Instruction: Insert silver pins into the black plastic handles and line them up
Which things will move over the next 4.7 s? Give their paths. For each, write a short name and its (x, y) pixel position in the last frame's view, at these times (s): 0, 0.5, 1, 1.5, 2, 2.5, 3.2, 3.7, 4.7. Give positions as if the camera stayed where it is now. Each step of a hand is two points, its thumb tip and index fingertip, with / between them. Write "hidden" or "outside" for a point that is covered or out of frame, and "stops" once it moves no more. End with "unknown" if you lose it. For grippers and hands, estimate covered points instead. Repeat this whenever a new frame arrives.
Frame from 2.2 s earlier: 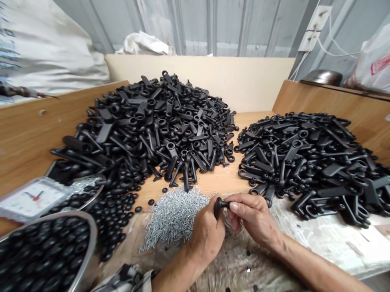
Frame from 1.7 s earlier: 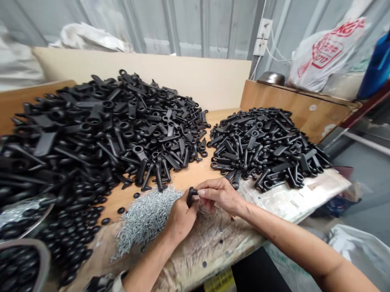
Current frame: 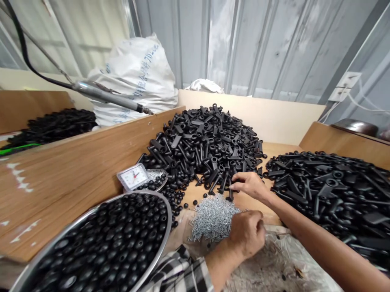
black plastic handle: (231, 191) (256, 210) (281, 236) (250, 206) (245, 206) (244, 205) (245, 207) (250, 211) (343, 272)
small black round cap: hidden hidden (200, 195) (266, 200) (264, 208) (260, 203) (264, 207) (268, 211) hidden
left hand: (258, 222)/(260, 224) (257, 221)/(258, 210) (267, 248)/(268, 237) (254, 216)/(257, 214) (258, 212)/(257, 215) (254, 208)/(253, 211) (250, 207)/(248, 204) (250, 211)/(250, 202) (270, 221)/(258, 204)
right hand: (233, 187)/(233, 185) (250, 203)/(250, 204) (205, 196)/(202, 198) (266, 200)/(260, 194) (267, 207)/(263, 208) (265, 201)/(257, 199) (267, 206)/(261, 207) (269, 207)/(268, 215) (351, 241)/(348, 245)

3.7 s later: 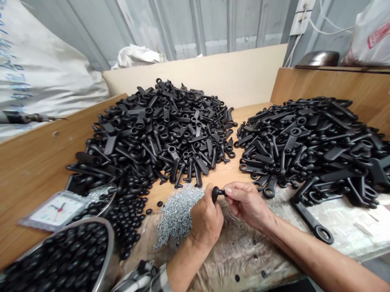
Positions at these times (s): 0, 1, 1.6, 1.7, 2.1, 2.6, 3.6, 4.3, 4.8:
black plastic handle: (216, 195) (308, 220) stops
black plastic handle: hidden hidden hidden hidden (380, 228) (337, 199) outside stops
black plastic handle: hidden hidden hidden hidden hidden hidden (322, 196) (322, 196) (318, 205)
left hand: (211, 197)/(212, 187) (229, 204)/(220, 186) (225, 198)/(217, 184) (225, 198)/(217, 185) (226, 200)/(220, 190) (226, 201)/(220, 192) (229, 204)/(224, 193) stops
right hand: (225, 189)/(227, 196) (313, 190)/(311, 193) (309, 186)/(309, 188) (325, 181)/(322, 182) (364, 216)/(363, 220) (336, 196)/(330, 193) (378, 205)/(366, 207) (345, 189)/(342, 187) (329, 194)/(322, 195)

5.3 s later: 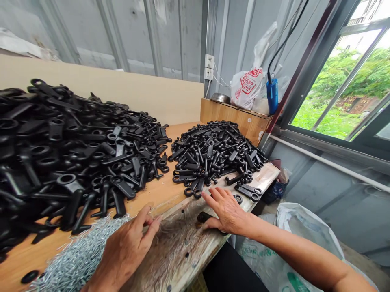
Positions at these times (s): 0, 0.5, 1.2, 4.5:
black plastic handle: (225, 200) (221, 203) (216, 202) (226, 202)
black plastic handle: (207, 218) (215, 220) (213, 212) (214, 221)
left hand: (157, 218)/(154, 209) (156, 219)/(154, 211) (156, 218)/(153, 209) (136, 224)/(134, 224)
right hand: (202, 228)/(202, 196) (232, 199)/(230, 201) (211, 221)/(216, 201) (212, 235)/(209, 230)

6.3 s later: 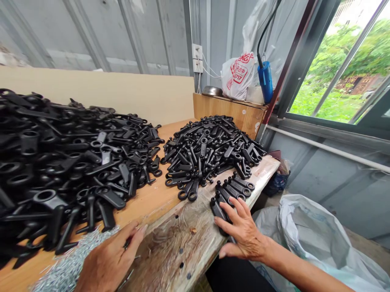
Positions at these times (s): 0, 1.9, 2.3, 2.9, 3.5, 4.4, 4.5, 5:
black plastic handle: hidden (246, 155) (247, 166) (215, 180) (121, 239) (253, 169) (256, 173) (246, 173)
black plastic handle: hidden hidden (246, 170) (218, 189) (119, 245) (172, 222) (190, 216) (203, 216)
right hand: (220, 257)/(217, 218) (240, 170)/(241, 166) (246, 167)/(245, 163) (233, 199)/(223, 181) (151, 246)/(138, 233) (261, 178)/(256, 173) (264, 179)/(259, 176) (252, 179)/(248, 178)

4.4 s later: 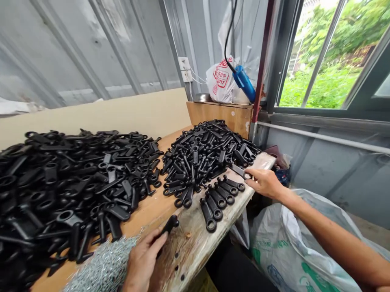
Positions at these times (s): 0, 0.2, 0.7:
black plastic handle: (167, 230) (184, 222) (197, 221)
left hand: (166, 233)/(163, 229) (184, 225)/(180, 223) (196, 212)/(192, 213)

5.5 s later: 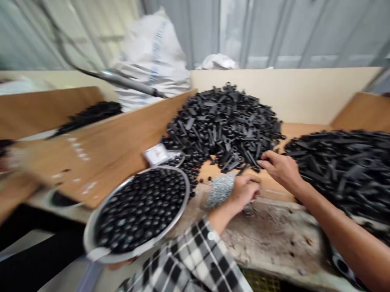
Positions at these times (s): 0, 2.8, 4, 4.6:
black plastic handle: hidden (255, 192) (249, 186) (253, 185)
left hand: (261, 188)/(263, 185) (256, 182)/(250, 182) (259, 181)/(258, 184) (257, 189)/(258, 191)
right hand: (263, 162)/(265, 163) (269, 183)/(265, 179) (272, 183)/(267, 180) (267, 183)/(261, 188)

